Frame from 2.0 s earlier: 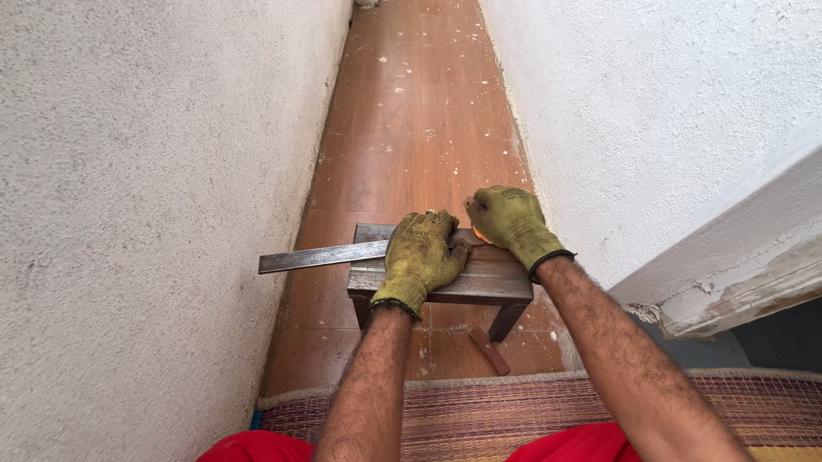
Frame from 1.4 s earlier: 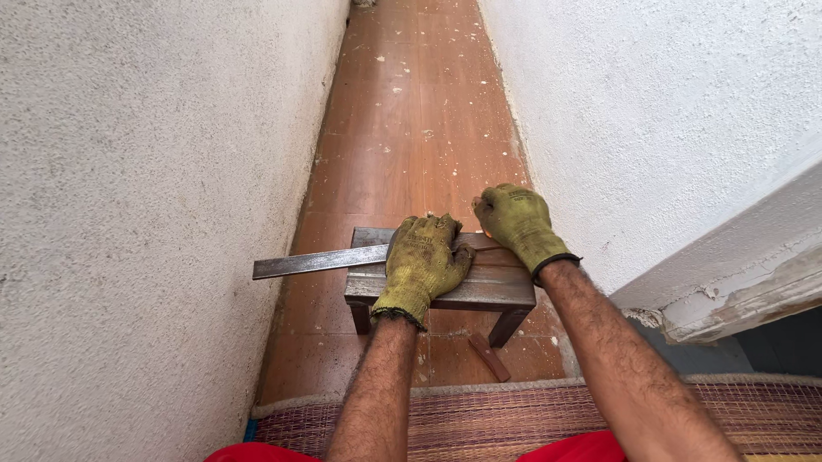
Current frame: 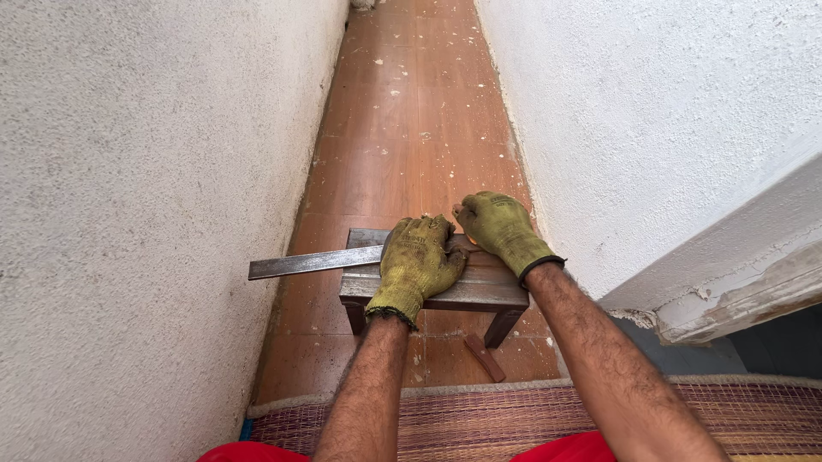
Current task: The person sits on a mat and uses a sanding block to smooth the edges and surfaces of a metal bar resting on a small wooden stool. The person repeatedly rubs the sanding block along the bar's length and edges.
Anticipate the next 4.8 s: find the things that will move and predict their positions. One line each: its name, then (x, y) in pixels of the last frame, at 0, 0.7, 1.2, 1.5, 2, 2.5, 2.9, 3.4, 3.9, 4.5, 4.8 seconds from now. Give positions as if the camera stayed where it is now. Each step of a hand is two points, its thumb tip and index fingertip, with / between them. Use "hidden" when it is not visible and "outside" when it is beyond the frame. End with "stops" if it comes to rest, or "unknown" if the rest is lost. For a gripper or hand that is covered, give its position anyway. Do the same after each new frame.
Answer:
orange and yellow sanding block: (473, 236) (504, 229) (564, 230) (522, 228) (513, 229) (513, 216) (516, 211) (515, 216) (512, 216) (511, 230) (507, 231)
left hand: (461, 255)/(445, 239) (463, 249)/(448, 235) (478, 258)/(456, 231) (486, 255)/(462, 233) (482, 249)/(464, 229) stops
right hand: (463, 207)/(474, 216) (485, 203)/(497, 215) (557, 208)/(554, 213) (510, 215)/(523, 216) (496, 218)/(507, 215) (506, 202)/(520, 209) (508, 199)/(530, 202) (494, 214)/(516, 212) (489, 210)/(518, 198) (486, 212)/(513, 204) (484, 212)/(508, 210)

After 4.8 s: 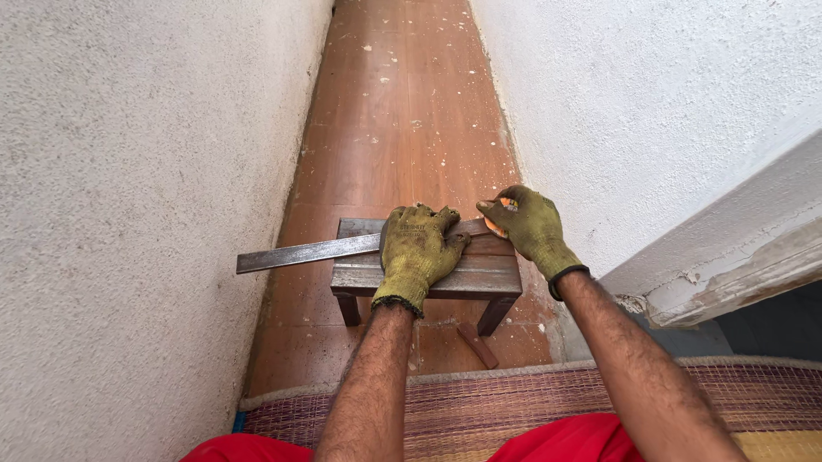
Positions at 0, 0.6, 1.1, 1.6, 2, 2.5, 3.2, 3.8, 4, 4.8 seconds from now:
orange and yellow sanding block: (498, 218) (502, 209) (502, 233) (536, 219) (504, 216) (509, 231) (513, 223) (509, 212) (505, 223) (459, 223)
left hand: (470, 236)/(454, 217) (474, 246)/(457, 226) (477, 247)/(459, 225) (477, 247)/(475, 218) (493, 243)/(475, 223) (492, 244)/(476, 225) (491, 247)/(479, 228) (492, 243)/(477, 227) (490, 239)/(476, 226) (382, 221)/(362, 224)
right hand: (476, 199)/(500, 197) (484, 198)/(503, 197) (485, 215)/(496, 220) (530, 201)/(536, 207) (502, 208)/(505, 203) (496, 211)/(501, 204) (501, 212)/(510, 201) (502, 204)/(512, 191) (492, 215)/(501, 203) (448, 223)/(458, 222)

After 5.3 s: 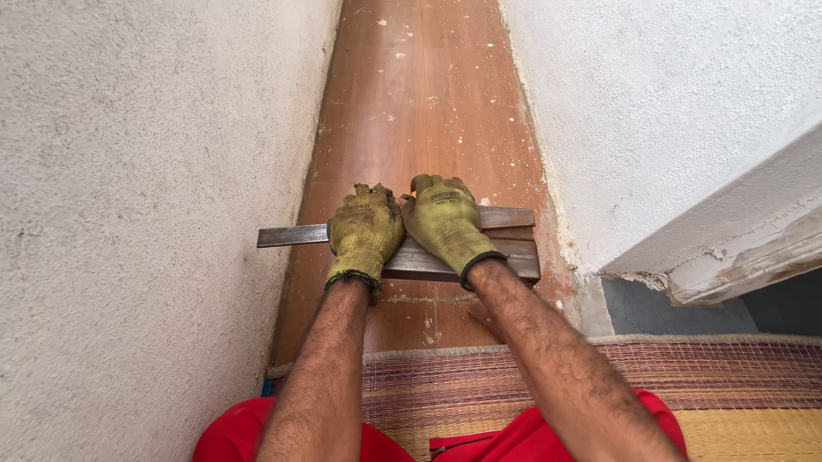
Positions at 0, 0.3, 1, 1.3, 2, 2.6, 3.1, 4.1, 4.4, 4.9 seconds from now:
long flat metal bar: (396, 226) (393, 223) (393, 218) (384, 216) (408, 213) (413, 218) (414, 217) (427, 217) (433, 219) (430, 212)
orange and yellow sanding block: (415, 195) (496, 185) (448, 217) (473, 217) (498, 205) hidden hidden (396, 222) (358, 240) (327, 248)
left hand: (394, 197)/(380, 200) (390, 196)/(379, 200) (367, 188)/(345, 180) (303, 192)/(287, 210) (344, 203)/(322, 183) (392, 191)/(377, 200) (383, 211)/(374, 187) (321, 249)/(328, 235) (338, 256)/(335, 236) (324, 247)/(329, 253)
right hand: (416, 198)/(431, 199) (483, 190)/(496, 192) (435, 226)/(456, 192) (456, 225)/(472, 196) (477, 206)/(499, 182) (535, 180)/(536, 169) (571, 213)/(566, 191) (382, 235)/(390, 215) (349, 253)/(355, 219) (317, 261)/(324, 230)

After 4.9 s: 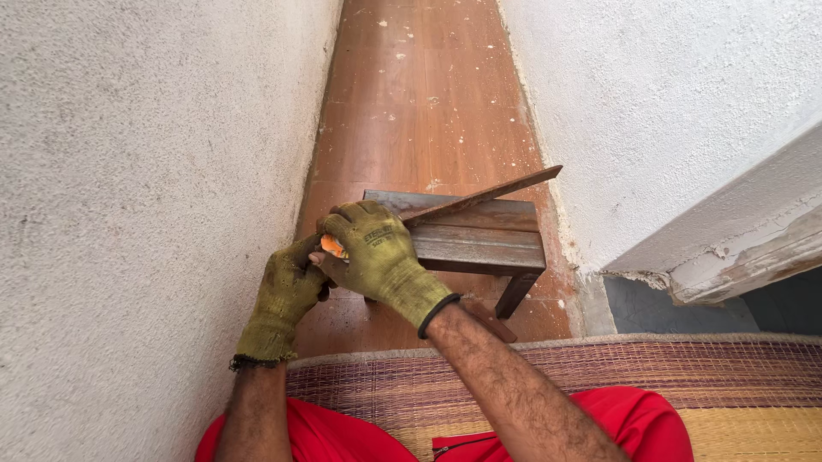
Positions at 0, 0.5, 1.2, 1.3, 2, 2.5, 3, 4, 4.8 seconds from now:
long flat metal bar: (437, 212) (442, 211) (444, 211) (440, 213) (444, 211) (412, 211) (403, 213) (398, 223) (397, 224)
orange and yellow sanding block: (334, 246) (443, 216) (375, 244) (416, 228) (474, 197) (513, 191) (499, 203) (531, 223) (514, 224)
left hand: (331, 246)/(335, 252) (343, 249)/(344, 239) (342, 253)/(346, 240) (346, 253)/(346, 242) (346, 253)/(345, 240) (312, 237)/(277, 217) (470, 205)/(468, 196) (462, 222)/(459, 213) (466, 227)/(464, 210)
right hand: (324, 260)/(332, 228) (438, 227)/(435, 201) (372, 256)/(364, 228) (411, 235)/(405, 210) (463, 202)/(462, 180) (496, 203)/(501, 176) (492, 211)/(497, 185) (501, 233)/(502, 204) (502, 234)/(506, 202)

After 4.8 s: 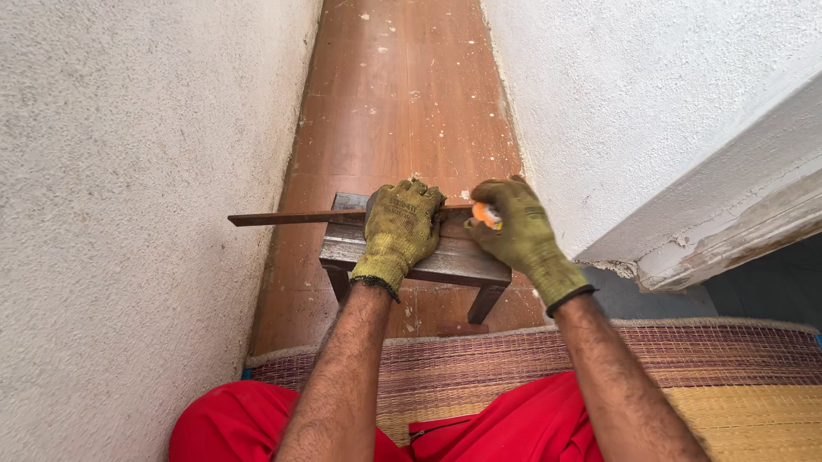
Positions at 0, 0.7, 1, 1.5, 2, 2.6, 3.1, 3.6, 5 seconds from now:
orange and yellow sanding block: (487, 216) (511, 216) (502, 214) (545, 162) (511, 188) (515, 192) (522, 193) (521, 197) (466, 199)
right hand: (476, 225)/(479, 194) (492, 231)/(496, 196) (493, 220)/(496, 189) (529, 166)/(540, 163) (496, 171)/(514, 178) (504, 176)/(521, 175) (508, 188)/(525, 175) (505, 179)/(519, 173) (467, 168)/(469, 176)

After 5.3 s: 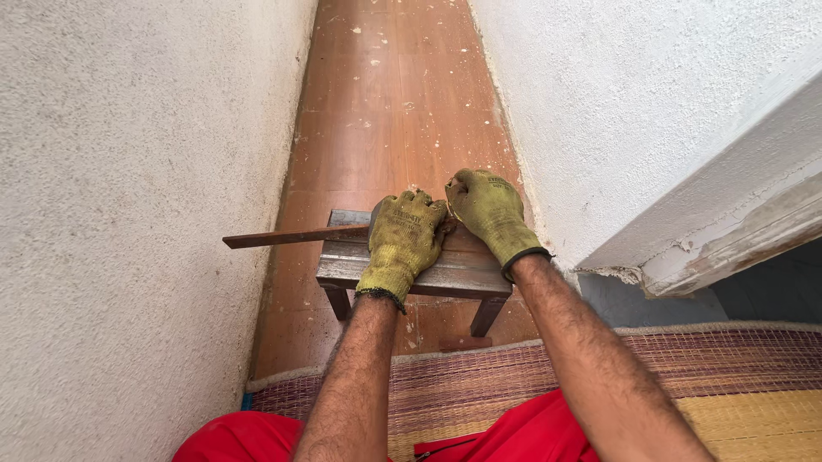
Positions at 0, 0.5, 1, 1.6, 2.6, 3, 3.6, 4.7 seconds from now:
long flat metal bar: (366, 231) (375, 211) (376, 184) (372, 195) (372, 197) (377, 185) stops
orange and yellow sanding block: (453, 209) (460, 191) (460, 167) (454, 207) (464, 193) (470, 172) (474, 166) (480, 149)
small wooden stool: (415, 255) (421, 234) (421, 207) (421, 218) (424, 211) stops
left hand: (447, 227)/(438, 218) (449, 207)/(439, 199) (444, 178)/(437, 170) (439, 183)/(435, 174) (431, 193)/(432, 175) (448, 183)/(433, 178) (452, 185)/(437, 179) (448, 186)/(440, 179)
right hand: (466, 184)/(466, 183) (465, 168)/(467, 174) (464, 139)/(465, 146) (462, 171)/(469, 176) (468, 155)/(470, 164) (469, 142)/(472, 153) (469, 136)/(478, 151) (461, 147)/(481, 150)

